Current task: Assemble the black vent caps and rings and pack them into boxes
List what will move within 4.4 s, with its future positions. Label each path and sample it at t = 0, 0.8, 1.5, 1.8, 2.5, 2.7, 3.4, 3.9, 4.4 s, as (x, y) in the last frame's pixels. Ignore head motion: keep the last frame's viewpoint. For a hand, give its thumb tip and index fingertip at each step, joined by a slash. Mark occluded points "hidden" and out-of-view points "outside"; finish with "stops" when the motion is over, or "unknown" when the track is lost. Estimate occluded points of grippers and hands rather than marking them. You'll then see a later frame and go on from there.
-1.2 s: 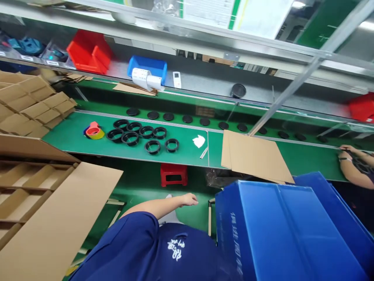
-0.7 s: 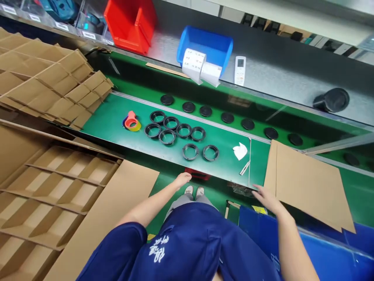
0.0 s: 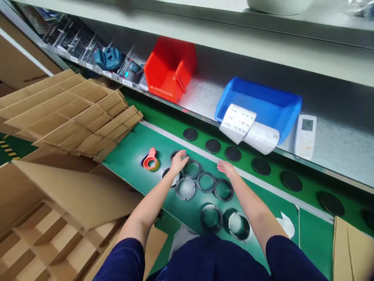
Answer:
black louvered vent cap: (191, 134) (205, 137) (251, 203) stops
black louvered vent cap: (213, 146) (238, 169) (269, 218) stops
black louvered vent cap: (233, 154) (233, 154) (225, 153) (229, 164) (247, 213) (244, 224) (264, 245) (260, 241) (254, 235)
black louvered vent cap: (261, 166) (261, 166) (255, 164) (264, 183) (290, 210) stops
left hand: (188, 158)/(186, 151) (209, 145)/(205, 135) (236, 153)/(229, 147) unknown
right hand: (217, 161)/(217, 163) (239, 173)/(244, 178) (261, 167)/(264, 172) (269, 185)/(274, 192) (263, 223)/(255, 219) (263, 233)/(254, 225) (297, 251)/(264, 231) (294, 244)/(261, 230) (285, 237)/(257, 226)

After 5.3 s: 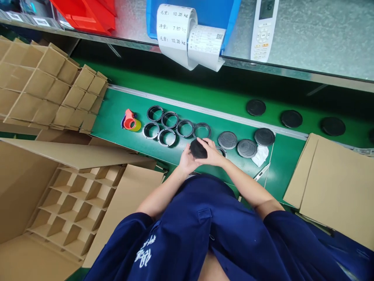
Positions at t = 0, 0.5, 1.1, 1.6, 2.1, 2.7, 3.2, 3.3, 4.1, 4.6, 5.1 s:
black louvered vent cap: (198, 149) (203, 130) (207, 129) stops
black louvered vent cap: (255, 107) (255, 107) (251, 105) (200, 131) (201, 148) (196, 152) (182, 148) (184, 131) (188, 127) stops
black louvered vent cap: (291, 119) (291, 119) (291, 119) (291, 119) (291, 119) (291, 119) (291, 119) (291, 119) (291, 119) (246, 113) (222, 150)
left hand: (190, 143)/(199, 144) (186, 143)/(184, 137) (185, 133)/(185, 134) (188, 122)/(197, 118) (187, 136)/(203, 135) (181, 139)/(199, 138) (172, 140)/(185, 139) (165, 139)/(176, 138) (180, 134)/(179, 137) (205, 132)/(203, 133) (210, 135)/(226, 136)
right hand: (196, 160)/(198, 137) (199, 136)/(204, 121) (256, 100)/(252, 106) (205, 134)/(203, 145) (208, 142)/(200, 142) (214, 139)/(199, 141) (180, 159)/(180, 136) (179, 143)/(183, 124) (243, 108)/(249, 106) (247, 115)/(249, 121) (239, 149)/(232, 145)

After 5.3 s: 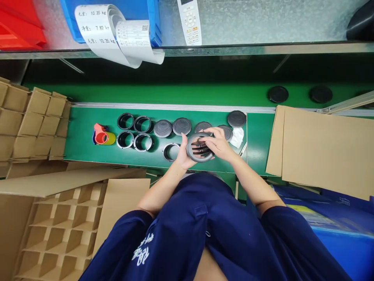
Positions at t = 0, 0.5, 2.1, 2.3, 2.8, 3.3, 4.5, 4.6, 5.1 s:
black louvered vent cap: (278, 94) (278, 94) hidden (264, 89) (189, 129) (187, 150) (163, 152) (163, 149) (166, 152)
left hand: (183, 133)/(202, 134) (184, 139)/(204, 142) (173, 152)/(175, 149) (177, 147)/(179, 145) (176, 121)/(188, 119) (168, 136)/(189, 132) (148, 174)/(152, 173) (151, 171)/(152, 171) (181, 163)/(175, 145)
right hand: (205, 141)/(199, 141) (215, 141)/(201, 141) unknown

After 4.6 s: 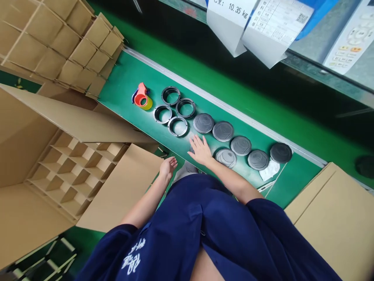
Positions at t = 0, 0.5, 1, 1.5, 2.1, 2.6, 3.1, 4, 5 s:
black louvered vent cap: (223, 131) (223, 131) (223, 131) (223, 131) (223, 131) (223, 131) (223, 131) (143, 171) (85, 131)
black louvered vent cap: (203, 123) (200, 125) (193, 129) (45, 172) (55, 169) hidden hidden (55, 162) (55, 162)
black louvered vent cap: (225, 158) (225, 158) (225, 158) (225, 158) (225, 158) (225, 158) (223, 159) (98, 174) (60, 150)
black louvered vent cap: (198, 146) (200, 150) (80, 191) (24, 187) (41, 185) hidden hidden (41, 180) (41, 180)
black plastic ring: hidden hidden (187, 134) (43, 177) hidden hidden hidden hidden hidden
left hand: (174, 158)/(174, 158) (206, 166)/(208, 146) (102, 188)/(71, 186) (42, 181)/(18, 183) (51, 179)/(42, 178) unknown
right hand: (186, 154)/(187, 140) (198, 131)/(204, 115) (187, 142)/(190, 119) (57, 183)/(32, 168) (55, 174)/(49, 165) (93, 179)/(94, 177) (217, 168)/(226, 149) (150, 179)/(138, 159) (75, 138)/(73, 127)

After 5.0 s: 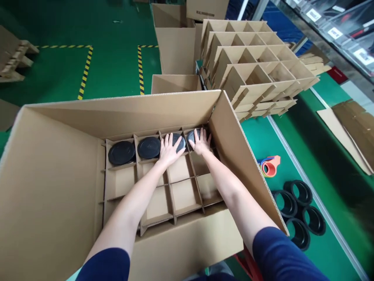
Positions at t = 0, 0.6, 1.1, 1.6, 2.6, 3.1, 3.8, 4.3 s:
black louvered vent cap: (196, 138) hidden hidden hidden (260, 188) (260, 188) hidden hidden
black louvered vent cap: outside outside outside outside outside outside (339, 276) (350, 278)
black louvered vent cap: (175, 143) hidden hidden hidden (187, 144) stops
black plastic ring: (297, 233) (297, 233) (297, 233) (297, 233) (297, 233) (297, 233) (319, 269) hidden
right hand: (189, 139)/(195, 129) (245, 275)/(239, 264) outside outside outside outside (317, 279)/(337, 262) (333, 263)/(341, 251)

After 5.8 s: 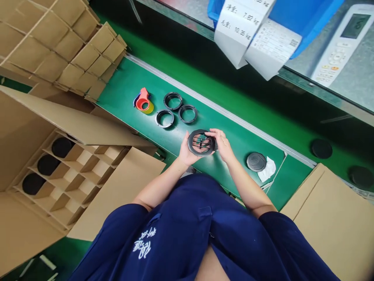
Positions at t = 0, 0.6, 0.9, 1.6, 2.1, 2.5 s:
black louvered vent cap: (201, 143) (186, 115) (185, 117) (190, 118) stops
black louvered vent cap: (256, 162) (256, 162) (256, 162) (254, 158) (230, 149) (211, 147)
left hand: (188, 131)/(204, 133) (168, 125)/(179, 125) (162, 137)/(171, 138) (189, 144)/(192, 143) (221, 144)/(235, 149) (194, 140)/(213, 139)
right hand: (219, 132)/(205, 133) (178, 127)/(184, 107) (176, 121)/(183, 104) (252, 155)/(262, 156) (237, 154)/(238, 155) (216, 154)/(221, 138)

